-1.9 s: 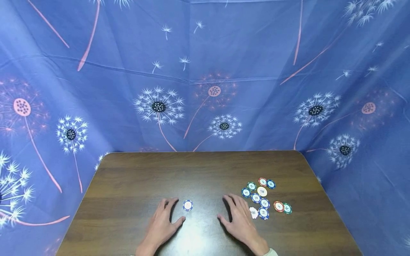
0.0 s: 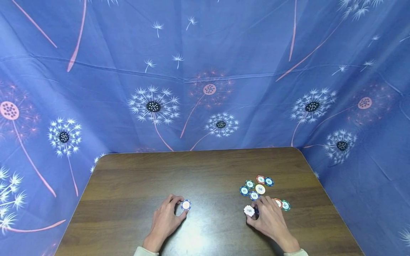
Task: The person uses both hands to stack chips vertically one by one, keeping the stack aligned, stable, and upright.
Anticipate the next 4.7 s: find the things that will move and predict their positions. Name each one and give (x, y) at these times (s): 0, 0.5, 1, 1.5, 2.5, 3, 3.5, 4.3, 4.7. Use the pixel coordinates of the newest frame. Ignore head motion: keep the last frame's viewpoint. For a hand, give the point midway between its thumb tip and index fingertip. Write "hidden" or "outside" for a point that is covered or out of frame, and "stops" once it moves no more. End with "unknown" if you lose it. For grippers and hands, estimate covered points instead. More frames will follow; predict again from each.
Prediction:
white poker chip: (249, 210) (226, 206) (199, 206) (191, 204) (187, 205) stops
right hand: (256, 214) (233, 209) (204, 209) (196, 208) (195, 207) (195, 208) (224, 210) (268, 215) (269, 215)

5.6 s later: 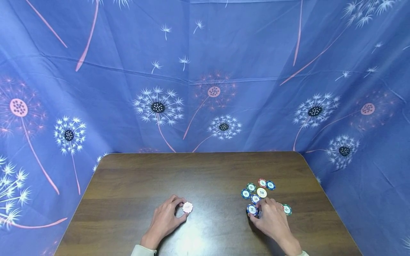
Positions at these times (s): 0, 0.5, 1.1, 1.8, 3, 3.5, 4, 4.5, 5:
blue poker chip: (252, 210) (230, 207) (203, 207) (192, 205) (188, 207) stops
right hand: (259, 215) (236, 210) (208, 209) (198, 209) (197, 209) (197, 209) (232, 212) (267, 213) (271, 220)

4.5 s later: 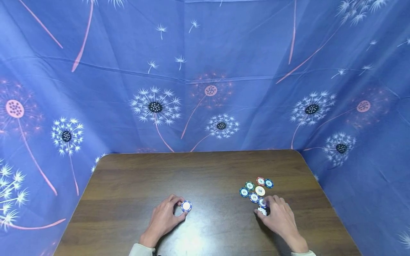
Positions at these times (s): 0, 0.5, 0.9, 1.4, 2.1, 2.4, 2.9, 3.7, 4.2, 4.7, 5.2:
white poker chip with dark edge marks: (261, 212) (262, 213) (261, 213) (258, 211) (215, 206) (199, 205) (190, 204) (188, 204) stops
right hand: (265, 211) (269, 218) (268, 218) (264, 216) (221, 210) (204, 209) (196, 208) (198, 206) (196, 209) (213, 208) (261, 212)

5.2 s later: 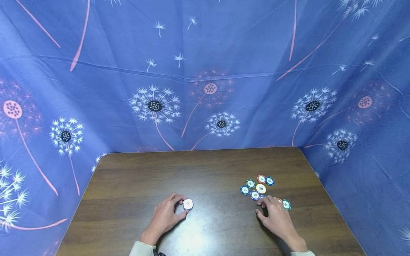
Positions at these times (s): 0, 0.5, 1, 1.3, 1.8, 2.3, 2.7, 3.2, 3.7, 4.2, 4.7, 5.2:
red poker chip: (279, 201) (279, 201) (276, 201) (277, 202) (264, 200) (231, 200) (208, 203) (192, 203) (189, 203) stops
right hand: (262, 210) (285, 206) (284, 205) (284, 205) (270, 202) (238, 204) (214, 205) (196, 205) (193, 206) (195, 202) (224, 208) (266, 208)

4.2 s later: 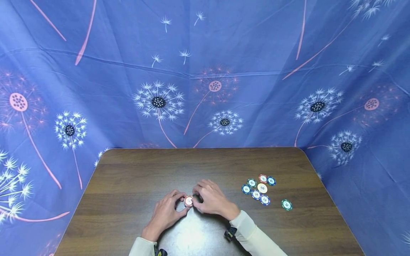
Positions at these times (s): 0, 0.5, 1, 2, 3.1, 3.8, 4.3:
green poker chip: (287, 205) (287, 205) (287, 205) (287, 204) (285, 209) (242, 202) (205, 202)
right hand: (196, 199) (225, 206) (267, 208) (295, 207) (293, 215) (248, 206) (210, 206)

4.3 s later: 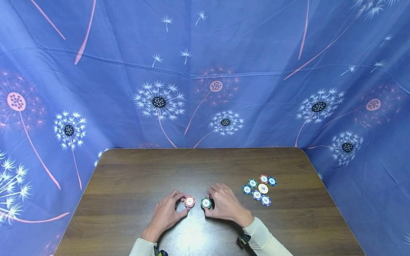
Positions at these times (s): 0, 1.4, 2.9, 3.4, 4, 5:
green poker chip: (206, 203) (190, 201) stops
right hand: (211, 207) (196, 200) (275, 204) (274, 205) (273, 204) (276, 209)

